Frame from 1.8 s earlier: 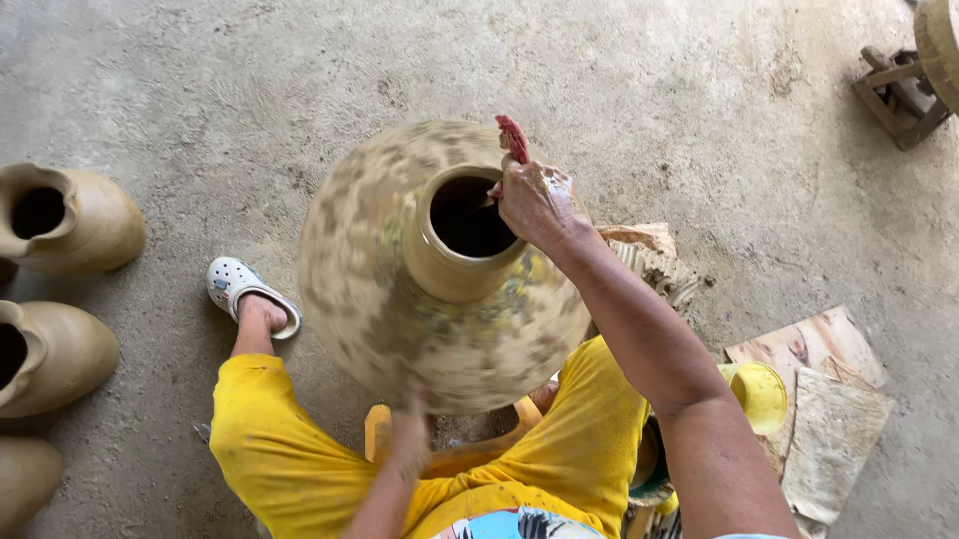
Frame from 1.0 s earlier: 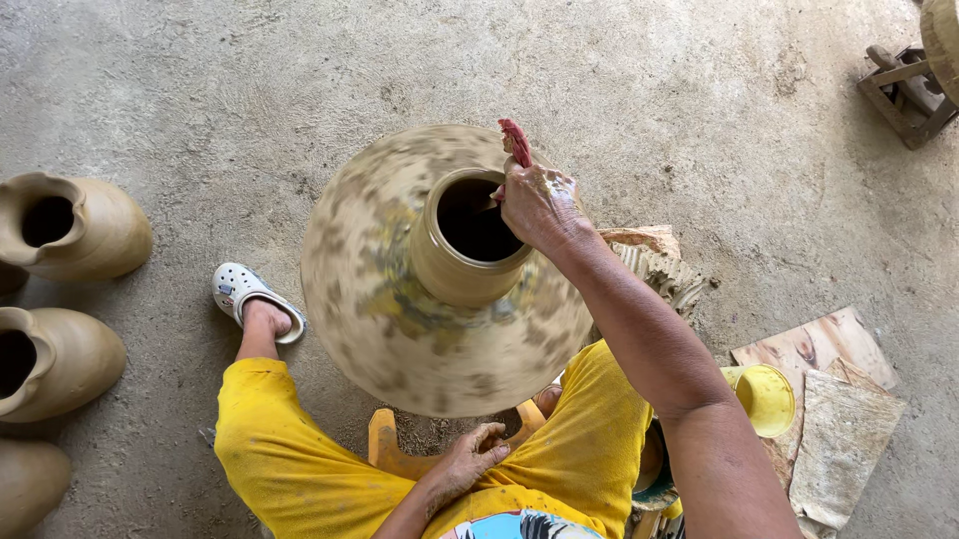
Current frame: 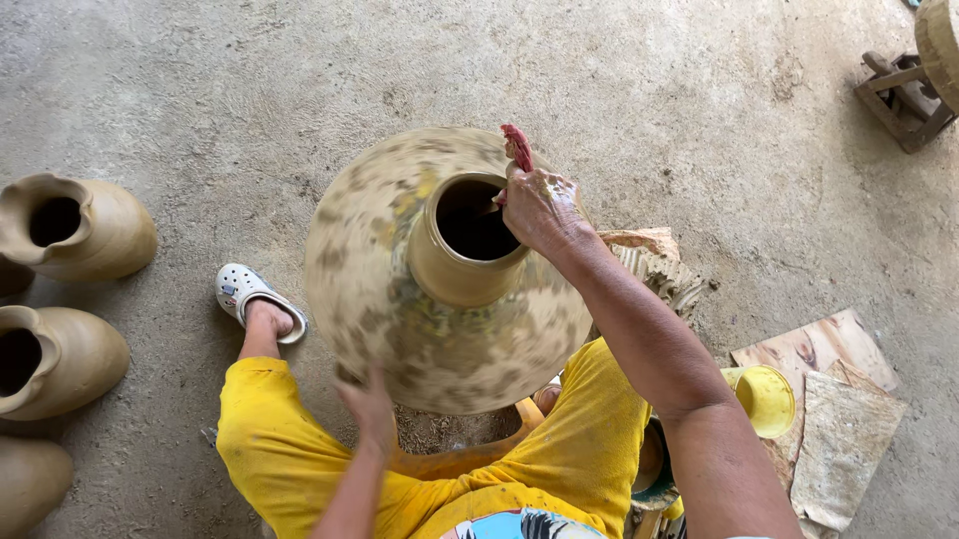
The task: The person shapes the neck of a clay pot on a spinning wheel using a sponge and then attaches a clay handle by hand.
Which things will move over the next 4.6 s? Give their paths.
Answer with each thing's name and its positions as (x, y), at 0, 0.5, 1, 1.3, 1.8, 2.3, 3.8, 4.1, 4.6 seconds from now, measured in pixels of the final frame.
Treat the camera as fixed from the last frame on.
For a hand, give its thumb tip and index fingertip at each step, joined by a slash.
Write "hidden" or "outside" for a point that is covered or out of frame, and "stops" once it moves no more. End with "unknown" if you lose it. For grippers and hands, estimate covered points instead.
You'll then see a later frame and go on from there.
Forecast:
clay-stained red cloth: (517, 156) (525, 155) (521, 156) (524, 153) (519, 158) (514, 160) (557, 143) (613, 268) (667, 389)
left hand: (373, 351)/(328, 347) (317, 298)/(298, 306) (499, 433)/(500, 423) (497, 432)/(497, 422) (499, 433)/(498, 421) (500, 435)/(498, 425) (491, 432)/(491, 416) (446, 442)/(447, 421) (441, 445)/(439, 424)
right hand: (497, 195)/(521, 184) (504, 192)/(528, 170) (497, 192)/(523, 186) (495, 208)/(517, 183) (516, 200)/(502, 196) (516, 208)/(498, 203) (581, 148)/(595, 150) unknown

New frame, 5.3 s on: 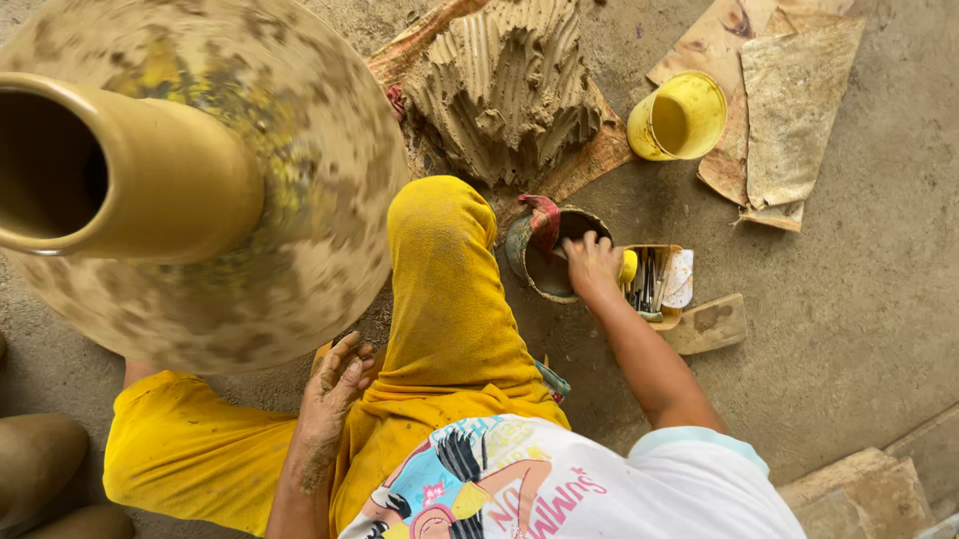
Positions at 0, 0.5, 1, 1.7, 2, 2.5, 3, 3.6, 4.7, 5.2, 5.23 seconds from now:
round pottery wheel: (195, 180) (241, 167) (267, 168) (267, 168) (267, 168) (267, 168) (258, 168) (266, 170) stops
tall wet clay pot with round rim: (120, 172) (120, 172) (120, 172) (135, 138) (133, 135) (127, 136) (117, 137) (124, 147) stops
flat reddish-brown scraper: hidden (774, 217) (343, 65) (332, 99) (332, 100) (323, 102) (320, 102) (321, 112) (315, 115) stops
left hand: (357, 362)/(355, 338) (144, 303)/(99, 299) (396, 335)/(403, 302) (397, 340)/(398, 315) (399, 342)/(399, 316) (397, 342)/(397, 317) (322, 315)/(314, 288) (379, 322)/(380, 310) (199, 27)/(238, 124) (207, 31)/(208, 124) (209, 32)/(211, 125)
right hand: (577, 261)/(568, 247) (755, 209)/(780, 191) (337, 70)/(347, 48) (330, 108)/(317, 77) (329, 105)/(317, 74) (318, 107)/(308, 77) (313, 108)/(303, 77) (316, 117)/(305, 87) (310, 116)/(296, 87) stops

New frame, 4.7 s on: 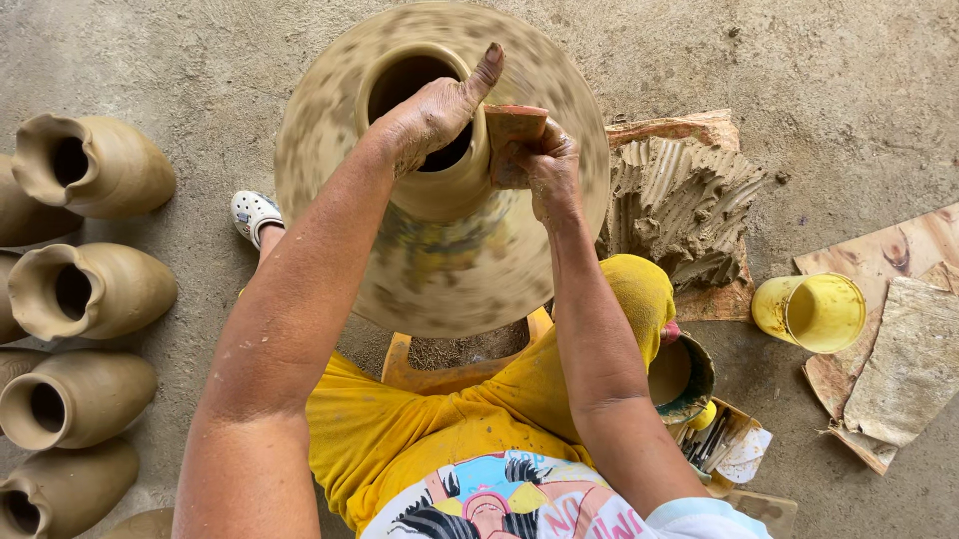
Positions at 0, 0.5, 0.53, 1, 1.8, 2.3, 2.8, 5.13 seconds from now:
tall wet clay pot with round rim: (427, 135) (425, 133) (425, 133) (432, 134) (432, 133) (435, 132) (439, 129) (474, 153)
flat reddish-brown scraper: (514, 145) (511, 144) (512, 144) (512, 143) (510, 141) (511, 141) (509, 140) (725, 193)
left hand: (497, 57)/(462, 130) (498, 61)/(445, 123) (498, 62)/(446, 124) (506, 68)/(447, 131) (506, 69)/(447, 135) (504, 71)/(450, 137) (500, 66)/(446, 132) (560, 121)/(568, 70)
right hand: (509, 145)/(513, 119) (506, 144)/(509, 118) (506, 144)/(509, 118) (505, 144)/(510, 115) (503, 140)/(508, 116) (502, 139)/(508, 113) (503, 140)/(507, 112) (689, 223)/(701, 197)

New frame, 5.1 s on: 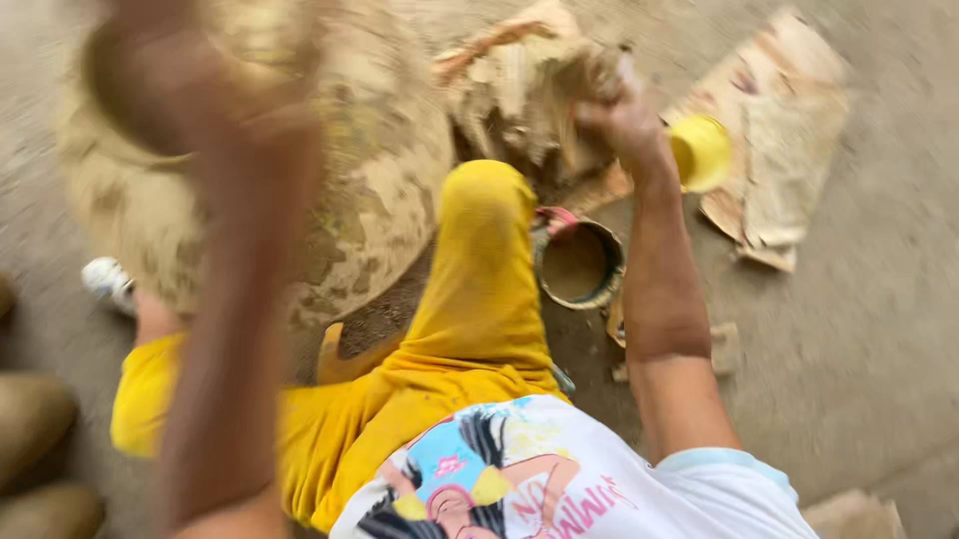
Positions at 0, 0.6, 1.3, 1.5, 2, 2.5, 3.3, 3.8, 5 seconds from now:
round pottery wheel: (270, 150) (270, 150) (285, 127) (303, 129) (313, 122) (306, 124) (288, 129) (293, 110) (293, 110)
clay-stained red cloth: (557, 220) (557, 223) (647, 266) (637, 267) (600, 265) (602, 278) (609, 261) (747, 304) (825, 278)
left hand: (378, 40)/outside (249, 266)/(195, 237) (349, 254)/(306, 208) (351, 256)/(310, 211) (348, 268)/(311, 227) (357, 269)/(324, 225) (445, 278)/(431, 217) (683, 284)/(718, 251) (794, 279)/(785, 258)
right hand: (575, 123)/(580, 94) (550, 218)/(566, 211) (643, 255)/(651, 237) (625, 261)/(628, 256) (567, 276)/(567, 277) (570, 276)/(572, 280) (624, 228)/(620, 226) (673, 284)/(718, 268) (597, 277)/(604, 257)

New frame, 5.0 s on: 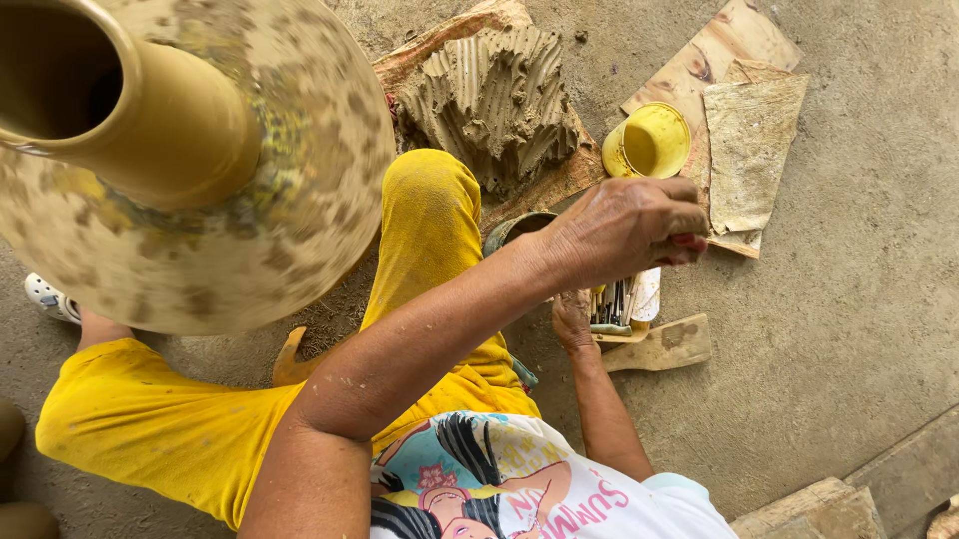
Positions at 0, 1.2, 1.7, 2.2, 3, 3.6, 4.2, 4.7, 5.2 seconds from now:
round pottery wheel: (187, 142) (187, 142) (187, 142) (271, 143) (283, 142) (287, 140) (194, 143) stops
tall wet clay pot with round rim: (123, 102) (123, 102) (214, 74) (248, 84) (244, 84) (238, 72) (245, 91) (245, 80) (240, 83)
clay-stained red cloth: (682, 243) outside (303, 91) (325, 153) (319, 150) (318, 142) (315, 153) (309, 150) (304, 153)
left hand: (698, 256)/(688, 237) (406, 166)/(347, 122) (285, 187)/(264, 183) (136, 177)/(68, 191) (227, 254)/(198, 297) (251, 275)/(255, 285) (233, 170)/(164, 123) (238, 162)/(166, 116) (220, 160)/(155, 115)
right hand: (552, 287)/(557, 266) outside (331, 150)/(302, 10) (310, 174)/(312, 83) (308, 174)/(307, 72) (307, 170)/(304, 69) (309, 175)/(293, 66) (307, 166)/(294, 78) (302, 166)/(289, 77)

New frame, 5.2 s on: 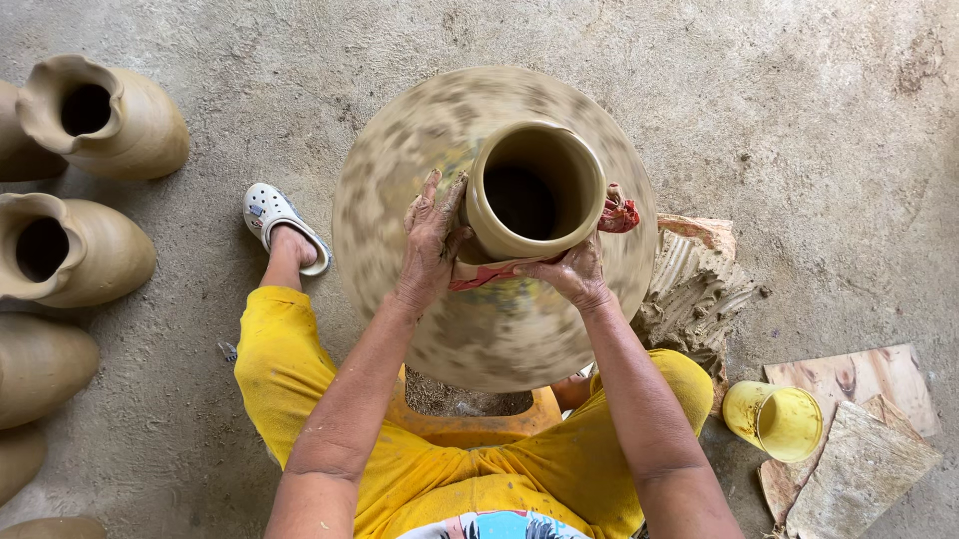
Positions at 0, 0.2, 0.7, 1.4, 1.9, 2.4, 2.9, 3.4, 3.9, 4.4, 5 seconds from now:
right hand: (517, 271)/(554, 204) (515, 271)/(558, 197) (516, 269)/(561, 201) (513, 271)/(557, 204) (506, 275)/(582, 180) (517, 269)/(555, 186) (503, 266)/(577, 176) (503, 268)/(596, 172) (505, 266)/(592, 174) (592, 202)/(568, 158) (582, 207)/(568, 158)

